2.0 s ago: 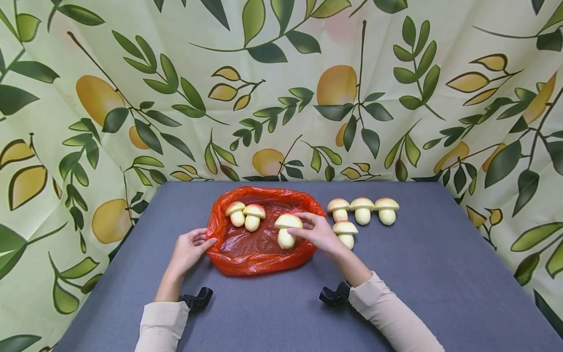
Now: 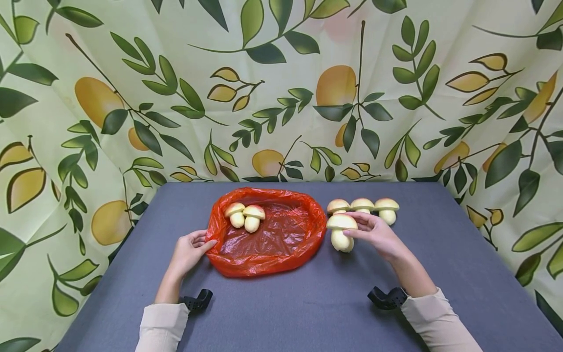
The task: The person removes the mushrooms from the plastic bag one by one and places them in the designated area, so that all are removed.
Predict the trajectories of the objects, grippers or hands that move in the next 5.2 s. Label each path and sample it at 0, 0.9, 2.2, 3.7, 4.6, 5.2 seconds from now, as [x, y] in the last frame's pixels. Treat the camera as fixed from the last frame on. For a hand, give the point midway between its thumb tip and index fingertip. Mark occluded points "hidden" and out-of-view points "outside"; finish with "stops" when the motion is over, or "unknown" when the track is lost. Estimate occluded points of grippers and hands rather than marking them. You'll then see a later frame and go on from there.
cream toy mushroom with reddish cap: [341, 232] [358, 231] [371, 228] [370, 235] stops
right hand: [348, 224] [366, 223] [380, 222] [376, 229] stops

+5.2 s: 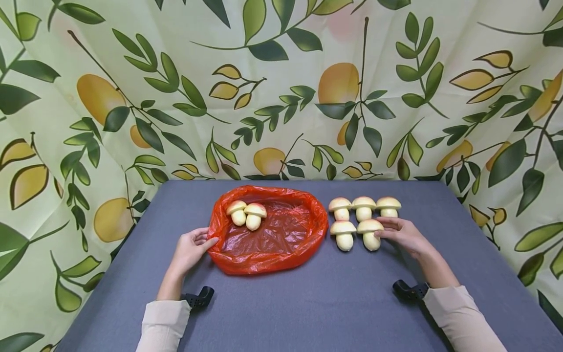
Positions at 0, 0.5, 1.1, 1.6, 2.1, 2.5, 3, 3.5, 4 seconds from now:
right hand: [379, 227] [382, 222] [377, 220] [366, 220] [352, 223] [343, 224] [334, 225] [330, 225] [325, 226]

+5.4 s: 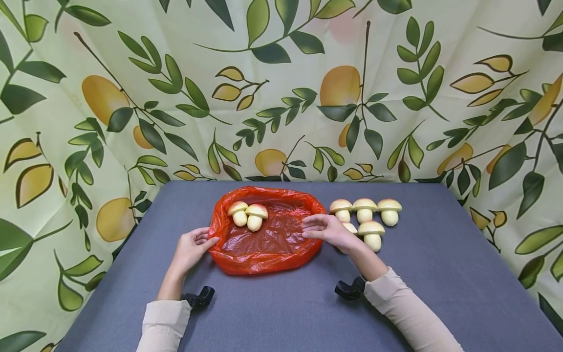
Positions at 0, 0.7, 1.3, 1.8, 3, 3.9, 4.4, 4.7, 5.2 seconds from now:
right hand: [305, 229] [293, 226] [280, 228] [273, 222] [263, 210] [260, 212] [263, 213] stops

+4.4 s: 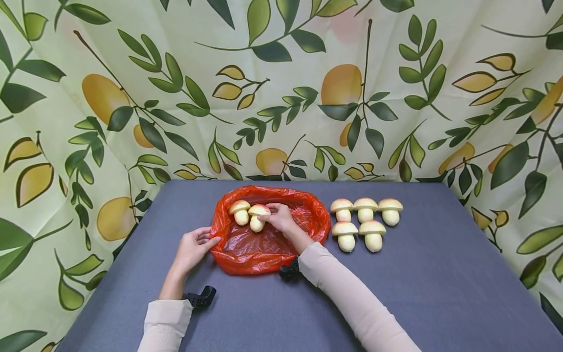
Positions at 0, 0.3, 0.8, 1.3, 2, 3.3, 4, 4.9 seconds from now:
cream toy mushroom with reddish cap: [259, 218] [261, 218] [260, 222] [261, 226] [265, 229] [295, 227] [310, 230] [334, 229]
right hand: [264, 212] [266, 212] [265, 216] [266, 220] [272, 223] [302, 221] [317, 224] [343, 223]

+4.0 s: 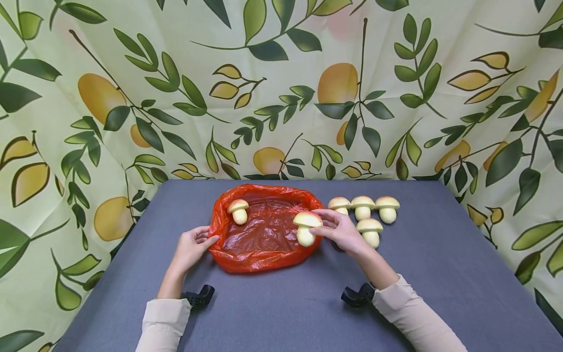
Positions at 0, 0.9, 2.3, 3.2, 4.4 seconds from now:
cream toy mushroom with reddish cap: [307, 228] [331, 227] [362, 225] [384, 223] [398, 228]
right hand: [315, 222] [340, 221] [372, 219] [394, 219] [407, 224]

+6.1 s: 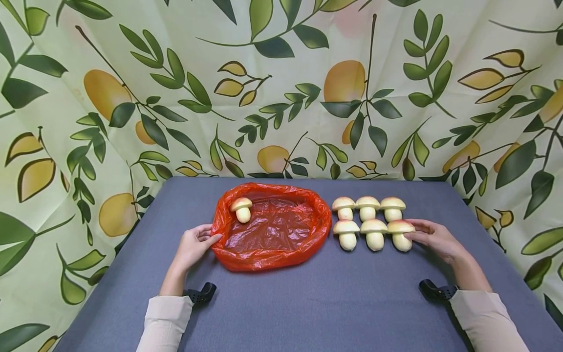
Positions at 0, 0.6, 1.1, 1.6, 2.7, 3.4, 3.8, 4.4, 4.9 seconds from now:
right hand: [410, 230] [414, 229] [423, 224] [409, 220] [358, 225] [333, 229] [320, 230] [305, 230] [294, 230]

